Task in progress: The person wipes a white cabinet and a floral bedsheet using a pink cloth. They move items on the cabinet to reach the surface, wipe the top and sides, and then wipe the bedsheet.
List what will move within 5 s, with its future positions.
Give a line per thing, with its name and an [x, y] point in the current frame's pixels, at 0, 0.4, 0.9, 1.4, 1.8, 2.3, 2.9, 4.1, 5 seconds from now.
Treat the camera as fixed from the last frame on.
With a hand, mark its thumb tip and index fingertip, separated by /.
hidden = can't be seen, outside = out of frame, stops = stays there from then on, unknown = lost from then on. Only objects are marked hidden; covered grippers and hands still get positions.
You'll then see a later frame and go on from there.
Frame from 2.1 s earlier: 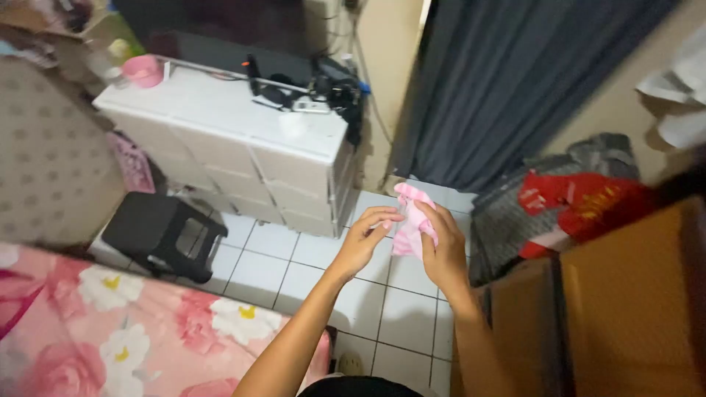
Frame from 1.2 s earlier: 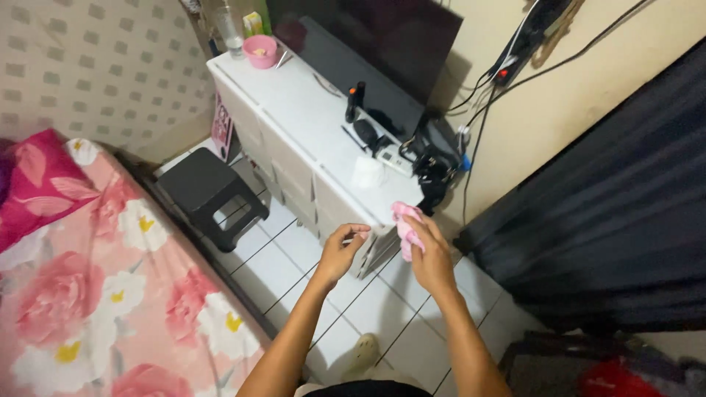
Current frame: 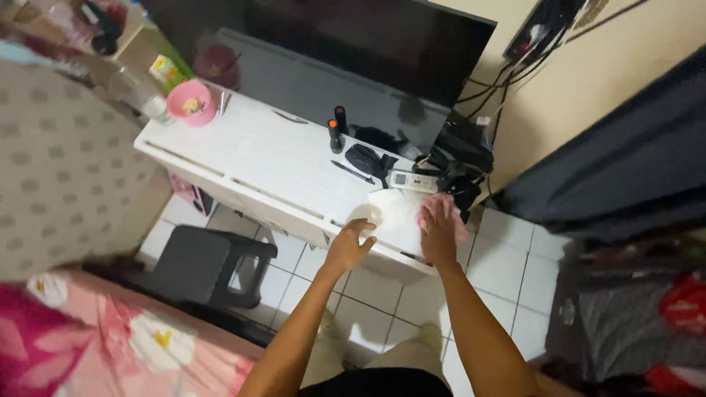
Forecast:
pink striped cloth: [441, 214] [434, 238] [433, 239] [423, 247] [402, 252] [400, 251] [385, 249] [265, 196] [266, 174]
left hand: [373, 237]/[374, 227] [355, 239]/[358, 225] [353, 223]/[360, 211] [334, 215]/[350, 210] [319, 218]/[340, 211] [317, 219]/[339, 211] [313, 219]/[333, 210] [247, 187]/[258, 166] [214, 172]/[229, 152]
right hand: [423, 222]/[423, 202] [409, 245]/[412, 227] [410, 250]/[413, 231] [397, 240]/[414, 225] [373, 239]/[393, 226] [370, 241]/[386, 230] [363, 243]/[372, 238] [243, 182]/[266, 180] [247, 167]/[259, 153]

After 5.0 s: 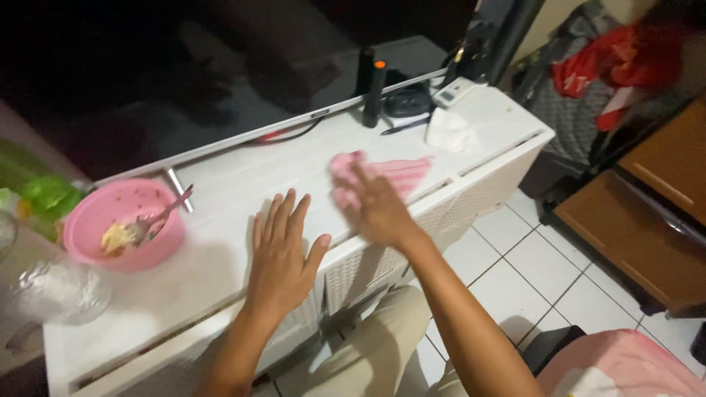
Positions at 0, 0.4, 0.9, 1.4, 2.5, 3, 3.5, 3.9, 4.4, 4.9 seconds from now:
pink striped cloth: [377, 178] [362, 163] [313, 137] [266, 158] [104, 353] [90, 388] [363, 221] [402, 194] [462, 160] [466, 136]
left hand: [328, 235]/[307, 199] [311, 241]/[288, 206] [308, 239]/[287, 199] [300, 236]/[276, 199] [161, 313]/[167, 284] [111, 363]/[119, 316] [262, 303]/[253, 264] [364, 242]/[347, 213] [421, 222]/[403, 191] [423, 226]/[406, 191]
right hand: [339, 203]/[330, 176] [338, 191]/[336, 175] [297, 160]/[298, 137] [265, 199]/[249, 165] [188, 311]/[170, 277] [129, 386]/[116, 359] [371, 203]/[362, 184] [374, 203]/[369, 186] [431, 186]/[426, 171] [437, 173]/[434, 153]

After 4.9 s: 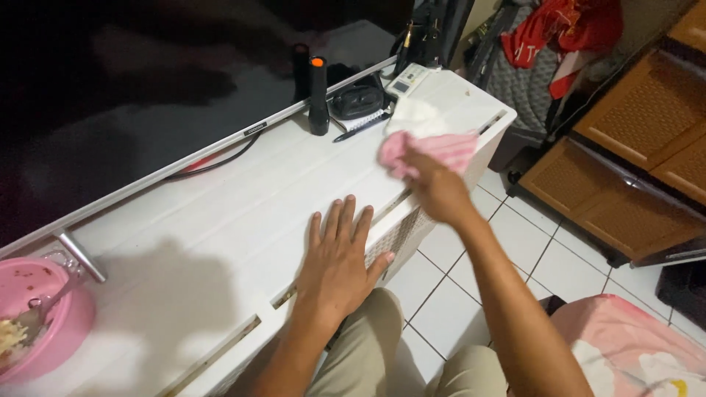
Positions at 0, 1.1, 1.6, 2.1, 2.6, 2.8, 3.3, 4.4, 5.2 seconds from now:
pink striped cloth: [426, 152] [357, 214] stops
white tissue: [417, 116] [382, 144] [387, 123] [352, 158] [375, 190] [383, 203] [391, 215] [385, 199] [390, 156]
left hand: [392, 252]/[368, 210] [382, 246]/[355, 206] [381, 242]/[350, 199] [362, 176]/[337, 167] [351, 197]/[354, 181] [339, 211]/[361, 207] [392, 206]/[394, 193] [353, 186]/[368, 176] [377, 150]/[371, 145]
right hand: [401, 182]/[394, 159] [404, 148]/[413, 131] [401, 126]/[405, 121] [366, 166]/[373, 159] [391, 186]/[393, 173] [399, 190]/[398, 196] [414, 205]/[396, 220] [412, 198]/[384, 198] [386, 154]/[387, 159]

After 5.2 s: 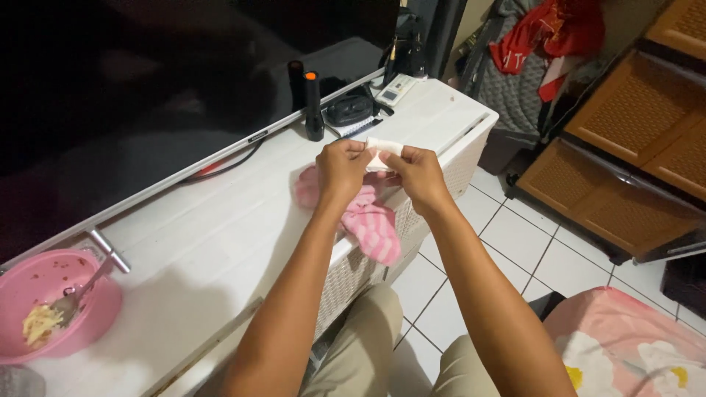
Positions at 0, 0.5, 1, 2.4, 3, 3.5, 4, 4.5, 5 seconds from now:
pink striped cloth: [355, 212] [355, 212] [355, 212] [355, 212] [355, 212] [364, 208] [401, 180] [431, 142] [445, 109]
white tissue: [383, 156] [398, 145] [385, 138] hidden hidden hidden hidden hidden hidden
black pouch: [349, 110] [349, 110] [349, 110] [359, 94] [357, 105] stops
dark pen: [360, 130] [360, 130] [360, 130] [374, 107] [375, 118] [367, 128] stops
small spiral notepad: [354, 126] [354, 126] [354, 126] [370, 107] [365, 115] [361, 122] stops
left hand: [370, 150]/[365, 146] [362, 138]/[361, 133] [352, 134]/[353, 135] [354, 114]/[360, 112] [355, 137]/[361, 140] [334, 184]/[345, 174] [397, 228]/[384, 193] [416, 209]/[407, 170] [421, 216]/[413, 165]
right hand: [378, 152]/[378, 157] [405, 146]/[419, 137] [395, 141]/[390, 134] [368, 149]/[365, 138] [388, 145]/[379, 137] [336, 219]/[337, 196] [383, 182]/[393, 162] [407, 137]/[408, 123] [437, 96]/[439, 88]

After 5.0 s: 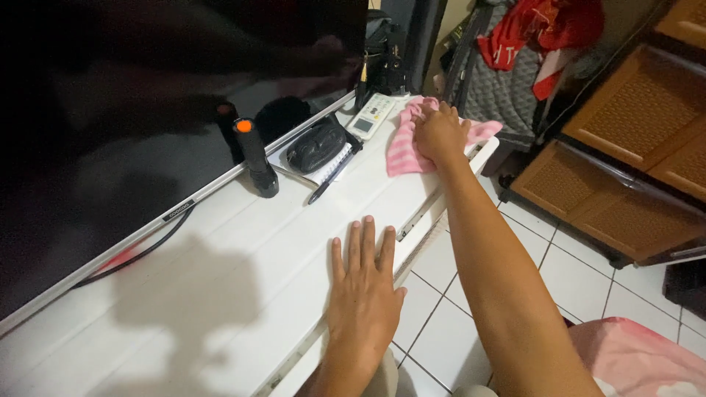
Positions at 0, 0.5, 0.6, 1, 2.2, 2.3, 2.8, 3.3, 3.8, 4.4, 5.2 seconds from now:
pink striped cloth: [428, 138] [409, 182] [412, 184] [406, 149] [406, 149] [406, 149] [406, 149] [405, 151] [386, 182] [397, 198] [469, 136]
left hand: [404, 289]/[389, 228] [398, 291]/[386, 232] [399, 290]/[386, 231] [430, 259]/[413, 195] [431, 241]/[411, 185] [431, 241]/[411, 186] [430, 242]/[411, 187] [432, 240]/[411, 190] [432, 237]/[409, 195] [413, 269]/[386, 215] [412, 273]/[384, 216]
right hand: [418, 119]/[420, 107] [381, 155]/[375, 149] [410, 122]/[392, 138] [418, 115]/[414, 109] [409, 103]/[402, 107] [402, 99]/[405, 94] [407, 106]/[401, 104] [406, 110]/[406, 104] [368, 159]/[367, 143] [373, 196]/[368, 184] [455, 136]/[472, 131]

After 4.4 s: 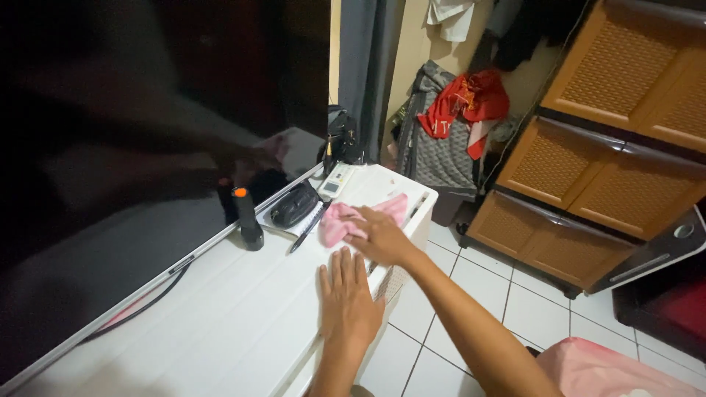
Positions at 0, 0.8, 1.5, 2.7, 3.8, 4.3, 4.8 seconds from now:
pink striped cloth: [360, 221] [408, 184] [345, 304] outside outside outside outside
left hand: [385, 299]/[357, 254] [383, 298]/[356, 254] [315, 328]/[310, 301] outside outside outside outside
right hand: [345, 237]/[340, 229] [405, 188]/[418, 184] [335, 289]/[339, 259] [208, 341]/[220, 303] outside outside outside

